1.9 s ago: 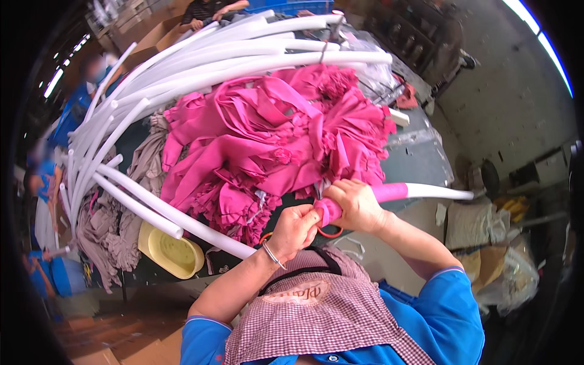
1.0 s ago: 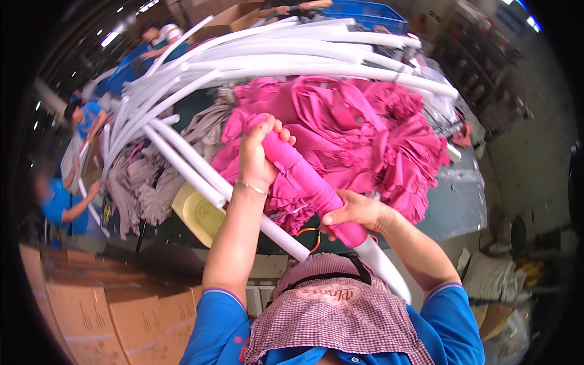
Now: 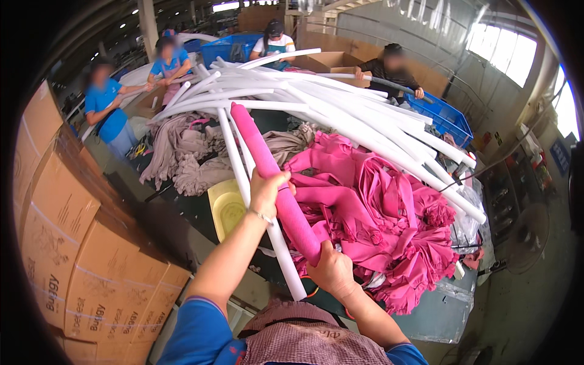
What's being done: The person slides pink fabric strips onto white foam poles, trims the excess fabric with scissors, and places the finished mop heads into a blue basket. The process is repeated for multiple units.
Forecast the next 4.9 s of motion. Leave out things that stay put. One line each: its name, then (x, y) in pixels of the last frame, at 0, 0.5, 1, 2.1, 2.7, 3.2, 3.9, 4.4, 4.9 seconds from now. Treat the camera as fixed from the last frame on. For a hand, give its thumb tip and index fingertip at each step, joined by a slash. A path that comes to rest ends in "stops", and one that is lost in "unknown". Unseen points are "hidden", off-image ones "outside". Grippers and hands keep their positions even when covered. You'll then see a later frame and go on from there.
pink fabric sleeve: (278, 187) (268, 197) (259, 219) (288, 289) (284, 288) (280, 295) (289, 284) (293, 294) (273, 285)
white foam pole: (343, 317) (340, 319) (356, 323) (402, 254) (395, 226) (399, 239) (402, 240) (434, 269) (364, 310)
left hand: (288, 174)/(282, 170) (253, 136)/(250, 139) (198, 136)/(196, 141) (334, 289)/(337, 273) (334, 262)/(334, 263) (337, 275)/(337, 275) (334, 273)/(330, 271) (334, 292)/(335, 288) (313, 290)/(314, 284)
right hand: (310, 262)/(324, 251) (310, 306)/(309, 297) (318, 304)/(317, 299) (358, 309)/(362, 300) (349, 315)/(351, 304) (339, 311)/(345, 305) (348, 311)/(358, 306) (345, 297)/(354, 280) (353, 274)/(331, 297)

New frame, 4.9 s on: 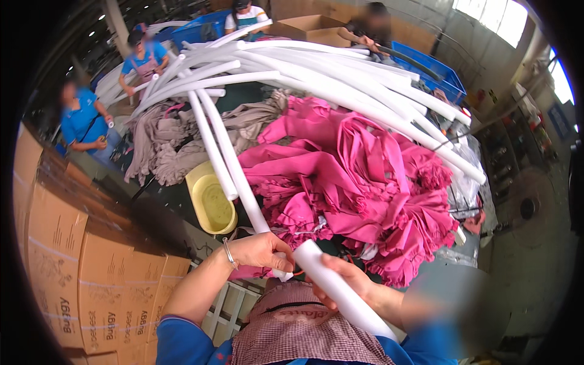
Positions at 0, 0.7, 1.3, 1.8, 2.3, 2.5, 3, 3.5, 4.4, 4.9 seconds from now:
pink fabric sleeve: (248, 271) (292, 282) (266, 278) (216, 321) outside outside hidden hidden hidden hidden
white foam pole: (345, 294) (373, 261) (382, 236) (327, 222) (290, 196) (303, 207) (388, 245) (423, 294) (390, 267) (394, 262)
pink fabric sleeve: hidden hidden hidden hidden hidden hidden hidden hidden (312, 224) (283, 224)
left hand: (290, 272)/(292, 265) (326, 262)/(321, 256) (274, 291)/(264, 275) (246, 294)/(232, 279) (239, 344)/(229, 338) outside (244, 269)/(241, 268) (330, 202)/(329, 197) (299, 244)/(299, 233) (280, 234)/(289, 235)
right hand: (328, 254)/(307, 280) (330, 215)/(327, 216) (301, 228)/(297, 230) (254, 267)/(253, 265) (250, 258)/(246, 258) (259, 282)/(256, 282) (291, 271)/(290, 270) (326, 275)/(325, 274) (313, 238)/(319, 235) (302, 259)/(301, 247)

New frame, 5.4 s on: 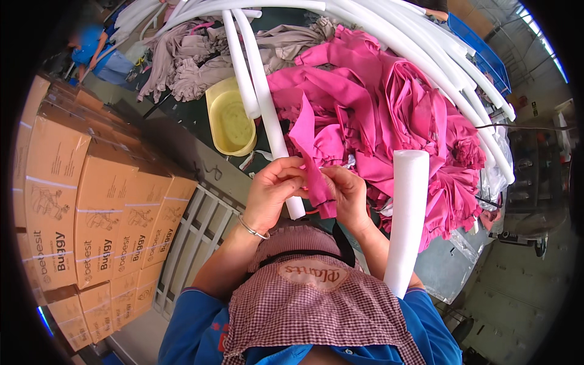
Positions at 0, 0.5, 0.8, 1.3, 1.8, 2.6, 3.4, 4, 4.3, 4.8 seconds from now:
white foam pole: (408, 222) (409, 213) (415, 206) (417, 199) (418, 197) (414, 200) (407, 196) (402, 186) (397, 189) (393, 188)
pink fabric sleeve: (309, 160) (314, 157) (308, 159) (317, 152) (311, 166) (302, 145) (311, 126) (316, 132) (311, 123) (311, 121)
left hand: (298, 180)/(302, 160) (300, 172)/(300, 167) (298, 170)/(293, 158) (308, 174)/(305, 167) (306, 184)/(304, 180) (315, 179)/(309, 176) (317, 169)/(318, 156) (315, 155)/(313, 143) (313, 154)/(309, 150) (324, 155)/(319, 141)
right hand: (319, 181)/(318, 175) (323, 170)/(321, 173) (313, 176)/(314, 175) (323, 166)/(325, 158) (312, 193)/(313, 185) (316, 171)/(321, 171) (327, 166)/(330, 159) (324, 161)/(321, 155) (322, 162)/(319, 159) (333, 155)/(336, 149)

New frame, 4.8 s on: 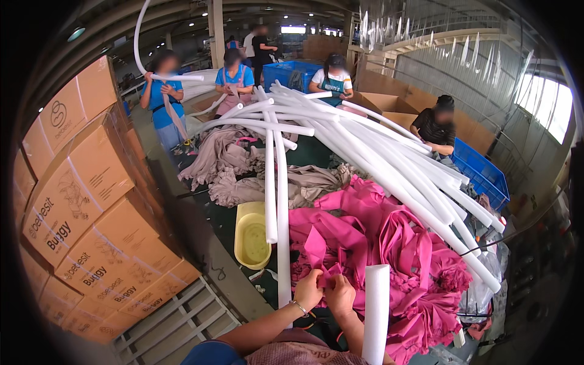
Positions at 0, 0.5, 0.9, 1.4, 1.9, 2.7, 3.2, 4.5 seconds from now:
white foam pole: (376, 315) (380, 305) (393, 299) (399, 297) (345, 324) (344, 306) (343, 308) (342, 319)
pink fabric sleeve: (318, 255) (328, 256) (327, 255) (322, 251) (320, 257) (325, 250) (329, 252) (334, 257)
left hand: (322, 284)/(320, 272) (327, 286)/(325, 281) (334, 291)/(335, 284) (323, 272)/(322, 269) (314, 274)/(313, 270) (323, 275)/(327, 271) (323, 278)/(324, 273) (348, 272)/(346, 273)
right hand: (330, 285)/(332, 281) (335, 281)/(336, 274) (344, 282)/(341, 278) (366, 294)/(365, 273) (329, 311)/(337, 282) (339, 294)/(331, 280) (334, 299)/(335, 281) (332, 293)/(341, 283)

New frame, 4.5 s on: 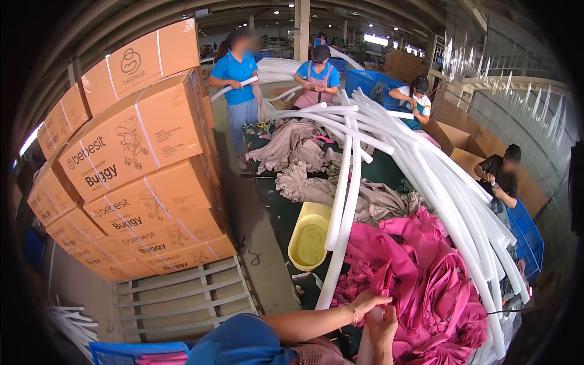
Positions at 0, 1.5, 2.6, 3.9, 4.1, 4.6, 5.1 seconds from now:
white foam pole: (368, 342) (366, 353) (385, 337) (356, 352) (361, 357) (365, 359) (361, 361)
pink fabric sleeve: (382, 281) (379, 275) (407, 239) (362, 278) (361, 268) (375, 264) (361, 278)
left hand: (390, 299)/(387, 299) (386, 293)/(384, 298) (307, 227)/(303, 236) (369, 283)/(371, 286) (368, 269)/(372, 266) (379, 275)/(385, 270) (372, 270)/(374, 270)
right hand: (369, 315)/(380, 307) (363, 331)/(372, 330) (399, 294)/(401, 286) (355, 310)/(363, 311) (355, 311)/(365, 312) (363, 309)/(373, 304) (352, 329)/(352, 326)

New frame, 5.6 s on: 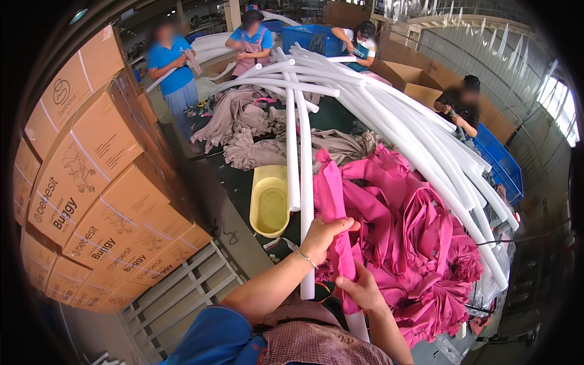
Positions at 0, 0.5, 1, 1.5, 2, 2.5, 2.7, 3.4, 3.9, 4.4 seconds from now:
white foam pole: (356, 324) (357, 322) (364, 324) (357, 325) (346, 323) (375, 356) outside (360, 347) (342, 331) (344, 336)
pink fabric sleeve: (339, 233) (341, 230) (348, 249) (353, 276) (309, 249) (335, 273) (338, 288) (326, 299) (291, 276) (305, 289)
left hand: (349, 222)/(353, 222) (353, 226)/(357, 208) (364, 241)/(365, 225) (369, 271)/(371, 260) (300, 207)/(301, 212) (348, 253)/(351, 255) (354, 291)/(360, 278) (336, 299)/(337, 289) (294, 244)/(293, 242) (314, 275)/(311, 266)
right hand: (335, 282)/(338, 270) (341, 265)/(351, 247) (350, 275)/(357, 248) (352, 294)/(352, 257) (316, 298)/(322, 285) (322, 304)/(339, 272) (325, 308)/(336, 278) (322, 304)/(321, 284) (352, 313)/(356, 310) (321, 309)/(321, 292)

